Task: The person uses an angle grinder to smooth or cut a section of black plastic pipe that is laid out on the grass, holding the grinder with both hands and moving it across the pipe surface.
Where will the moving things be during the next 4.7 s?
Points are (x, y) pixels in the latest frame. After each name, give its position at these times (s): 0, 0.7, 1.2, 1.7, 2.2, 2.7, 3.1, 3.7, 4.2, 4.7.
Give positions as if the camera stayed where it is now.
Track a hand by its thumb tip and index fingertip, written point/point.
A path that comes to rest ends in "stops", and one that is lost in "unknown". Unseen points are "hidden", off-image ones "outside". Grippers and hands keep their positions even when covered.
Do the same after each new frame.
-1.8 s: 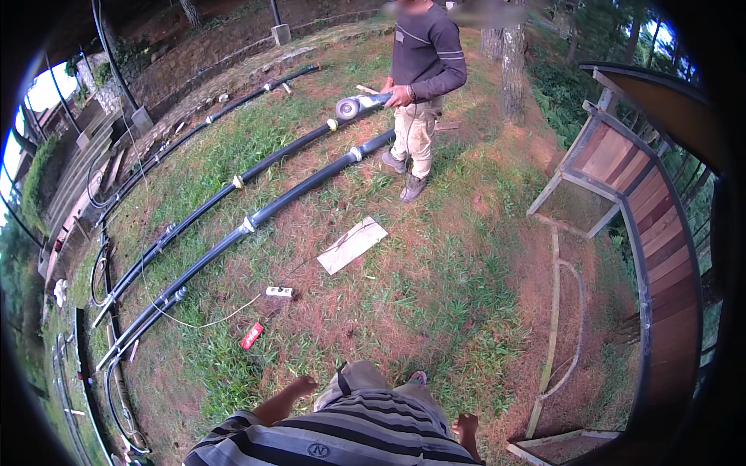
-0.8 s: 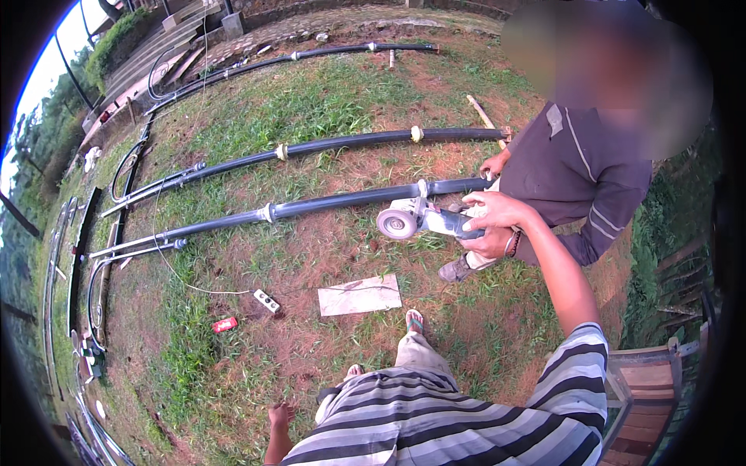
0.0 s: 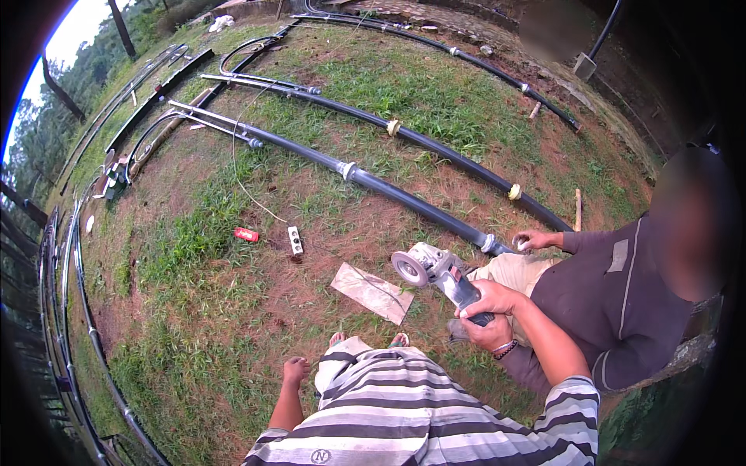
grey corded angle grinder: (452, 284) (363, 242) (335, 267) (439, 260) (526, 300) (463, 320) (465, 345) hidden hidden hidden
left hand: (305, 359)/(307, 360) (287, 367)/(289, 368) (281, 364)/(284, 364) (286, 361)/(290, 361) (281, 357)/(285, 358) (278, 348)/(282, 350) (290, 351)/(294, 353) (281, 354)/(284, 354) (288, 345)/(290, 348) (289, 346)/(292, 347)
right hand: (463, 316)/(458, 308) (403, 264)/(401, 235) (387, 273)/(374, 243) (405, 288)/(422, 272) (503, 301)/(510, 298) (460, 349)/(479, 343) (452, 370)/(466, 371) (433, 356)/(446, 356) (434, 349)/(447, 350) (430, 342)/(443, 345)

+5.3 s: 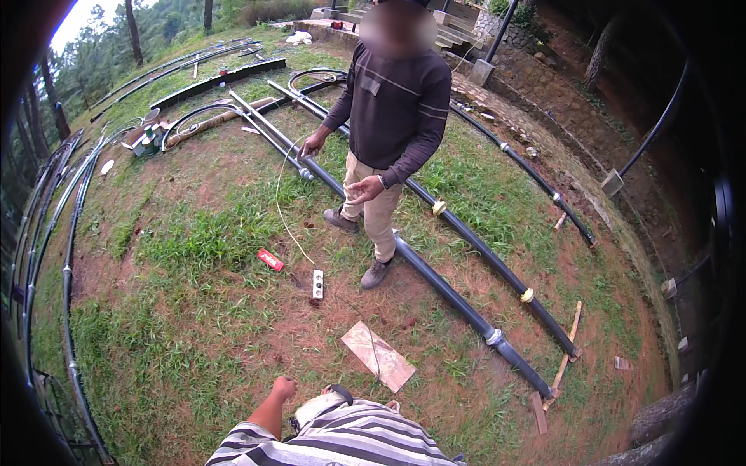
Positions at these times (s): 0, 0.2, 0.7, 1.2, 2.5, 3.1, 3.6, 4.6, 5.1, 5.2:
grey corded angle grinder: hidden hidden (461, 460) (466, 456) (463, 458) (462, 458) (462, 459) (541, 439) (559, 433) (569, 439)
left hand: (297, 381)/(298, 383) (302, 382)/(303, 383) (299, 382)/(300, 384) (301, 388)/(302, 389) (300, 384)/(300, 387) (297, 386)/(299, 389) (300, 385)/(301, 387) (306, 360)/(308, 360) (395, 377)/(397, 379) (422, 381)/(423, 383)
right hand: (437, 418)/(445, 422) (440, 421)/(448, 425) (442, 427)/(450, 431) (446, 434)/(454, 438) (445, 429)/(453, 433) (446, 436)/(452, 440) (445, 433)/(451, 438) (524, 433)/(527, 438) (541, 432)/(548, 436) (556, 435)/(558, 433)

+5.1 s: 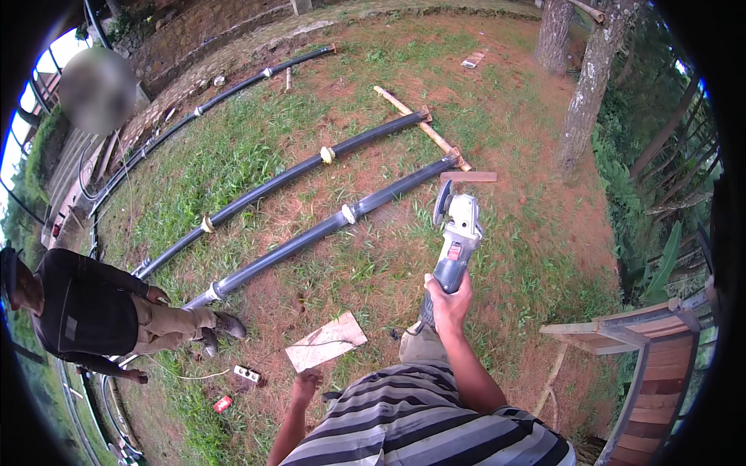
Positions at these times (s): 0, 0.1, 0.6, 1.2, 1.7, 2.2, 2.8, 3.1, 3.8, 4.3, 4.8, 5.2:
grey corded angle grinder: (456, 248) (479, 230) (510, 159) (449, 95) (403, 97) (395, 85) (404, 73) (413, 64) (389, 28) (371, 22) (341, 36) (350, 37)
white power strip: (246, 374) (246, 374) (246, 374) (246, 374) (246, 374) (246, 374) (246, 374) (246, 374) (246, 374) (244, 217) (274, 178) (303, 180)
left hand: (316, 377)/(320, 374) (327, 355)/(331, 353) (377, 255)/(380, 255) (367, 170)/(369, 170) (373, 97)/(368, 96) (378, 65)/(369, 64) (363, 96)/(363, 100) (363, 157)/(356, 159) (349, 166)/(337, 167) (348, 166)/(348, 170) (405, 151)/(410, 155) (442, 155)/(447, 163)
right hand: (433, 277)/(449, 266) (455, 255)/(460, 243) (515, 178)/(495, 171) (444, 102)/(442, 108) (406, 106)/(408, 110) (402, 95)/(401, 94) (408, 82)/(407, 85) (412, 68)/(411, 74) (387, 28)/(386, 33) (368, 23)/(368, 27) (341, 36)/(340, 42) (352, 39)/(352, 44)

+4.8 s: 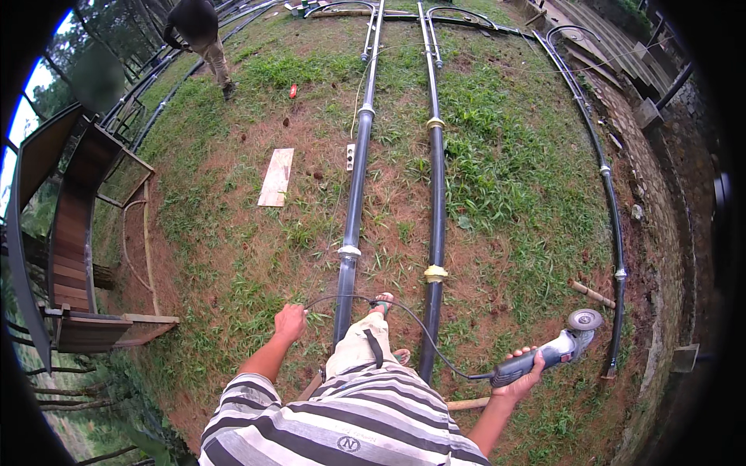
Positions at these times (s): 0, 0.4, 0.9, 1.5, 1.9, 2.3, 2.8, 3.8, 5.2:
grey corded angle grinder: (545, 355) (540, 376) (537, 385) (521, 300) (496, 268) (507, 247) (506, 317) (404, 306) (462, 302)
white power strip: (351, 156) (343, 189) (348, 202) (340, 190) stops
left hand: (307, 312)/(302, 315) (280, 344)/(273, 342) (318, 325)/(315, 318) (480, 325)/(471, 310) (482, 321)/(473, 285) (505, 303)/(493, 276) (507, 344)/(490, 337) (397, 332)/(387, 320) (449, 321)/(446, 311)
right hand: (543, 354)/(537, 349) (531, 375)/(525, 371) (531, 381)/(524, 378) (505, 303)/(504, 302) (486, 279)/(482, 275) (497, 270)/(492, 264) (500, 328)/(498, 325) (407, 298)/(419, 291) (467, 298)/(476, 294)

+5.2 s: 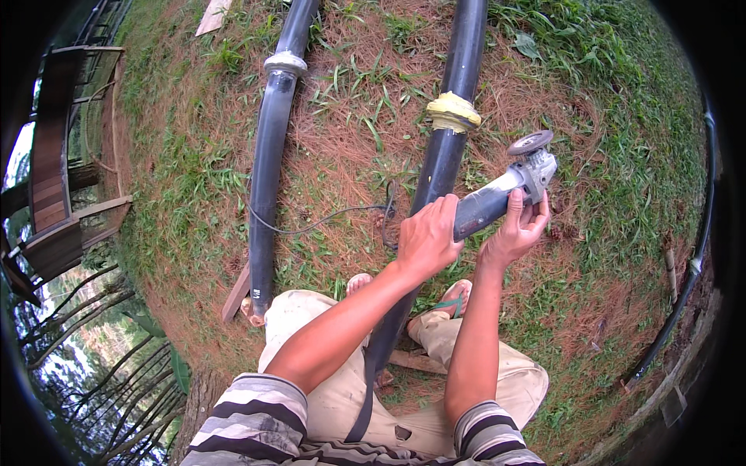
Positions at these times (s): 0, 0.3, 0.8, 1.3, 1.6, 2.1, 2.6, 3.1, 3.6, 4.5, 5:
grey corded angle grinder: (499, 196) (471, 176) (507, 163) (506, 157) (483, 156) (477, 160) (460, 155) (475, 165) (465, 164) (465, 155) (452, 149)
left hand: (457, 235)/(454, 209) (448, 222)/(435, 194) (496, 224)/(476, 199) (496, 227)/(494, 206) (455, 221)/(440, 192) (370, 298)/(370, 278) (333, 385)/(322, 367) (319, 388)/(312, 374) (311, 382)/(306, 370) (306, 382)/(302, 371) (303, 379)/(300, 367)
right hand: (514, 189)/(537, 187) (487, 158)/(514, 157) (510, 145)/(542, 145) (483, 183)/(490, 182) (461, 173)/(471, 171) (452, 167)/(458, 168) (442, 168)/(453, 167) (452, 178)/(462, 176) (442, 179)/(455, 176) (441, 170)/(464, 171) (440, 173)/(464, 172)

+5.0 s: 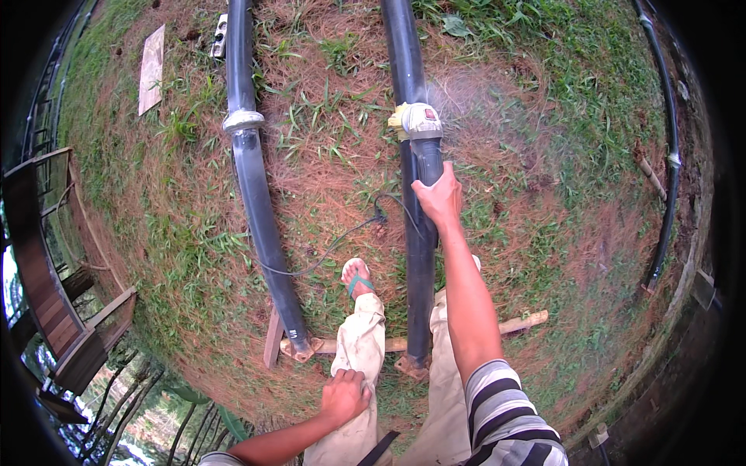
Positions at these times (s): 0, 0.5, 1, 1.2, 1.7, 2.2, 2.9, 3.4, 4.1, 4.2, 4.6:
grey corded angle grinder: (427, 155) (426, 156) (441, 153) (423, 155) (458, 166) (455, 156) (457, 160) (449, 158) (467, 149) stops
left hand: (370, 390)/(363, 381) (366, 388)/(360, 379) (367, 386)/(361, 378) (366, 383)/(359, 374) (374, 372)/(364, 365) (389, 366)/(377, 358) (394, 362)/(382, 354) (390, 360)/(378, 351) (396, 355)/(385, 348) stops
right hand: (424, 180)/(443, 170) (420, 184)/(444, 171) (425, 178)/(448, 167) (419, 184)/(442, 169) (443, 179)/(451, 177) (443, 172)/(444, 171) (446, 173)/(444, 173) (444, 174)/(441, 177) (461, 159)/(457, 166) stops

